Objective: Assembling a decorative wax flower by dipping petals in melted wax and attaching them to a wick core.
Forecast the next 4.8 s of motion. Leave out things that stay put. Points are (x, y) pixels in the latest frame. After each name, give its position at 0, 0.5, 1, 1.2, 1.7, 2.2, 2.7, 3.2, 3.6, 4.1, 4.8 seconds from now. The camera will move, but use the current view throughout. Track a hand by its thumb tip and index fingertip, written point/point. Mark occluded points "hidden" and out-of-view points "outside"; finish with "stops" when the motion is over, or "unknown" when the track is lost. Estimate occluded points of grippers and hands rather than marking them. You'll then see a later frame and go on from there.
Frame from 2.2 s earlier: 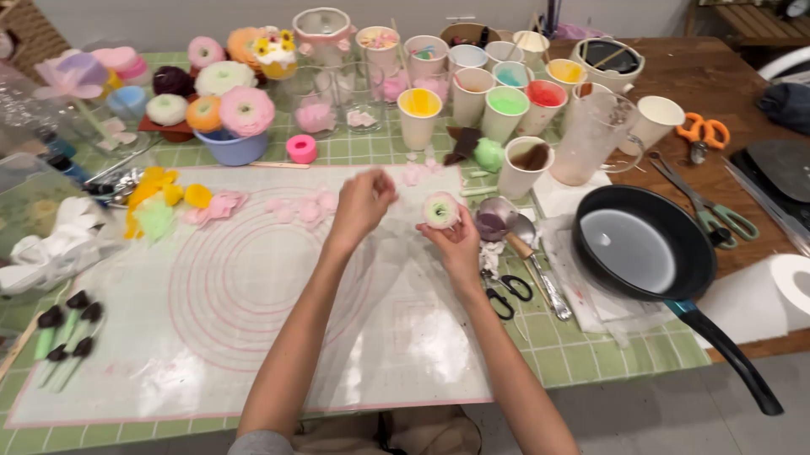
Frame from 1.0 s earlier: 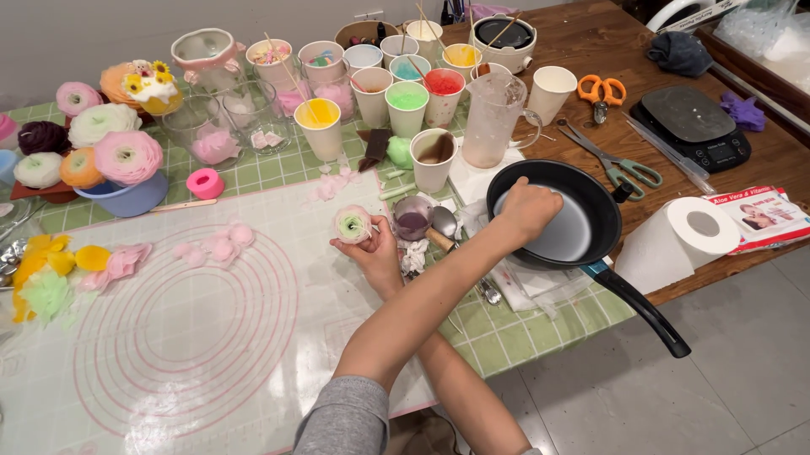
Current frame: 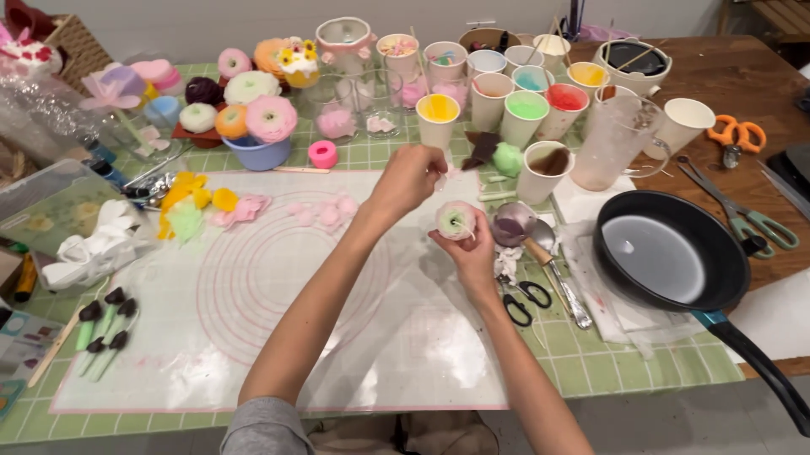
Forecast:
pink and green wax flower with stem: (456, 221) (449, 225) (448, 227) (447, 229) (450, 227) (452, 230) (457, 229) (447, 231) (448, 232) (444, 230) (436, 234)
pale pink wax petal: (440, 181) (447, 205) (447, 209) (446, 210) hidden hidden hidden hidden hidden hidden hidden
left hand: (433, 171)/(442, 166) (433, 196)/(445, 192) (437, 206)/(445, 201) (438, 207)/(443, 202) (420, 202)/(431, 195) (424, 215)/(439, 214) (426, 221)/(439, 220) (421, 212)/(441, 219) (416, 209)/(437, 220) (414, 211)/(432, 221) (417, 222)/(418, 222)
right hand: (436, 235)/(454, 210) (429, 243)/(446, 205) (425, 245)/(439, 210) (423, 246)/(438, 215) (425, 243)/(442, 210) (428, 244)/(445, 214) (431, 241)/(447, 215) (423, 246)/(444, 201) (422, 246)/(440, 214) (425, 241)/(445, 211) (437, 245)/(442, 210)

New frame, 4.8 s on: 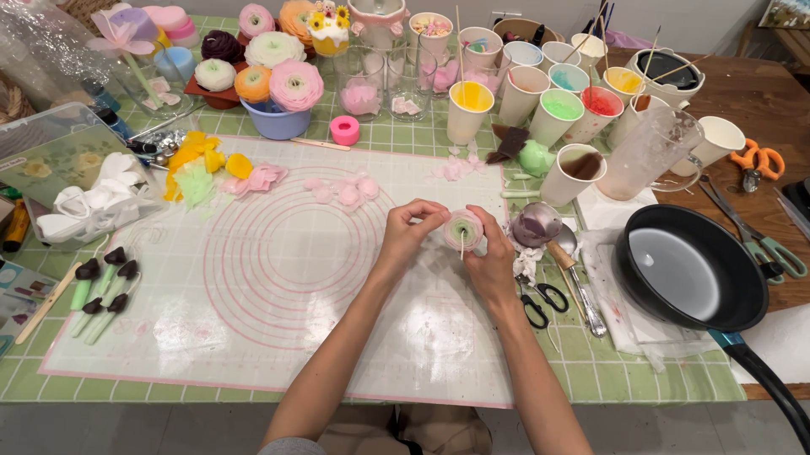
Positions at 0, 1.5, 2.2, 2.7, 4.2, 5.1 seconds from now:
pink and green wax flower with stem: (462, 231) (481, 225) (494, 219) (493, 218) (435, 241) (435, 241)
left hand: (445, 216)/(445, 216) (450, 222)/(470, 209) (458, 226)/(479, 203) (458, 228)/(477, 205) (579, 287)/(588, 284) (586, 287)/(584, 284)
right hand: (461, 242)/(472, 207) (455, 236)/(478, 201) (488, 226)/(477, 203) (487, 228)/(478, 198) (586, 301)/(598, 289) (605, 314)/(604, 309)

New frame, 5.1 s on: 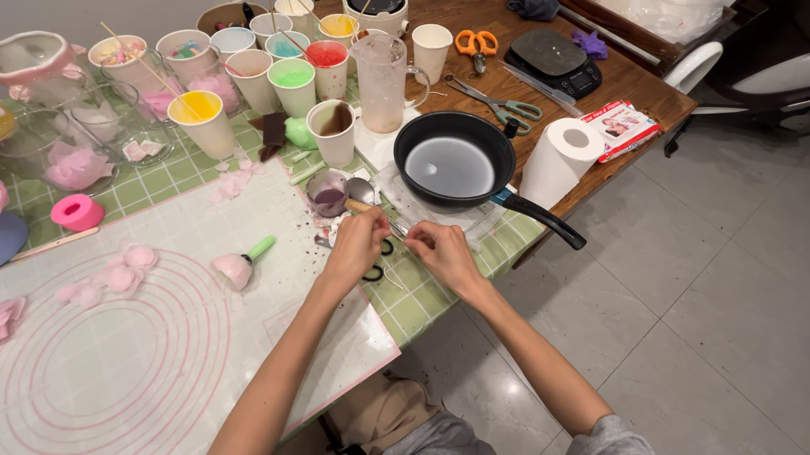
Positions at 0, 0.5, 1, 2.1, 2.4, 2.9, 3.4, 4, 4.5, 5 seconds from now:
left hand: (384, 230)/(382, 228) (395, 233)/(377, 232) (368, 237)/(364, 232) (379, 229)/(379, 227) (369, 248)/(378, 231) (375, 228)/(369, 231) (372, 239)/(385, 223) (360, 218)/(392, 212) (348, 216)/(365, 216) (376, 248)/(379, 233)
right hand: (407, 242)/(406, 239) (403, 242)/(410, 240) (387, 239)/(396, 235) (392, 230)/(388, 231) (396, 243)/(390, 223) (382, 240)/(383, 232) (395, 228)/(383, 220) (380, 237)/(372, 223) (374, 242)/(382, 207) (418, 201)/(398, 197)

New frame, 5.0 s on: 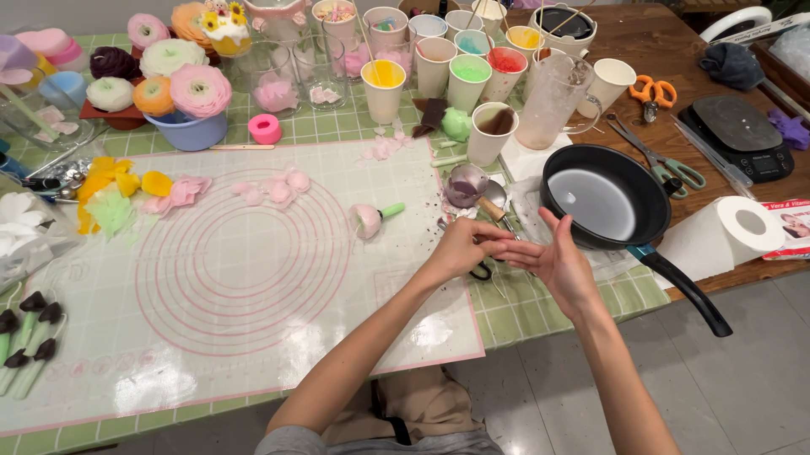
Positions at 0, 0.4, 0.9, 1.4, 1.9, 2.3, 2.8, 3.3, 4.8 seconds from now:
left hand: (503, 246)/(509, 234) (492, 217)/(497, 230) (503, 234)/(505, 231) (511, 234)/(512, 237) (497, 235)/(495, 232) (470, 203)/(503, 217) (464, 194)/(506, 211) (483, 204)/(512, 228) (237, 201)/(242, 181)
right hand: (572, 217)/(540, 208) (581, 225)/(558, 198) (589, 223)/(570, 197) (587, 227)/(568, 199) (522, 248)/(525, 234) (489, 261)/(485, 224) (488, 262)/(479, 226) (507, 259)/(496, 232) (371, 251)/(362, 207)

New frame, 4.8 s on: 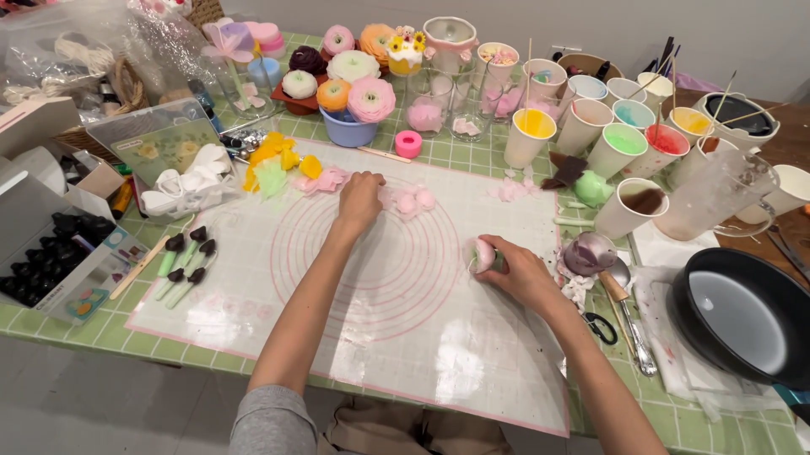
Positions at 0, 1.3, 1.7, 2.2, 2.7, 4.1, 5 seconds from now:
pink and green wax flower with stem: (483, 257) (491, 239) (493, 235) (489, 247) (499, 239) (500, 229) (505, 228)
pale pink wax petal: (381, 192) (381, 197) (383, 198) (401, 197) (439, 194) (741, 273) hidden
left hand: (372, 199)/(381, 184) (387, 195)/(382, 187) (379, 190)/(382, 188) (393, 198)/(391, 194) (435, 191)/(435, 190) (726, 265)/(738, 266) (723, 275)/(741, 275)
right hand: (479, 281)/(483, 238) (478, 257)/(487, 229) (479, 255)/(489, 225) (479, 260)/(508, 222) (480, 253)/(500, 230) (492, 242)/(491, 226) (498, 242)/(496, 224)

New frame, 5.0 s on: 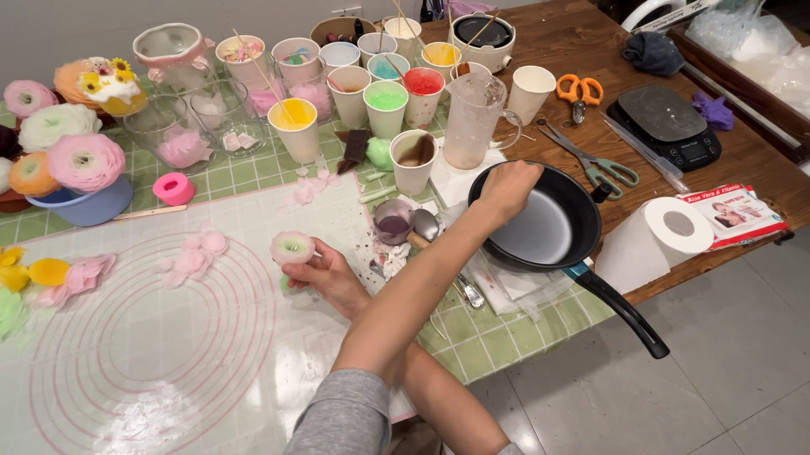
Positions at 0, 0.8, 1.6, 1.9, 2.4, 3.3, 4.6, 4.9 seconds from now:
pink and green wax flower with stem: (292, 249) (307, 245) (282, 274) (280, 274) (280, 279) (284, 279) (294, 263) (301, 259)
pale pink wax petal: hidden (513, 178) (244, 248) (250, 258) (251, 264) hidden hidden hidden
left hand: (517, 187)/(529, 181) (505, 166)/(515, 152) (234, 240)/(228, 221) (245, 256)/(240, 234) (243, 264)/(243, 241) (248, 264)/(244, 242) (214, 258)/(237, 234) (211, 256)/(239, 231)
right hand: (289, 269)/(286, 245) (292, 272)/(302, 240) (272, 303)/(287, 250) (268, 303)/(285, 246) (272, 308)/(275, 255) (275, 308)/(282, 259) (280, 289)/(298, 254) (285, 284)/(306, 248)

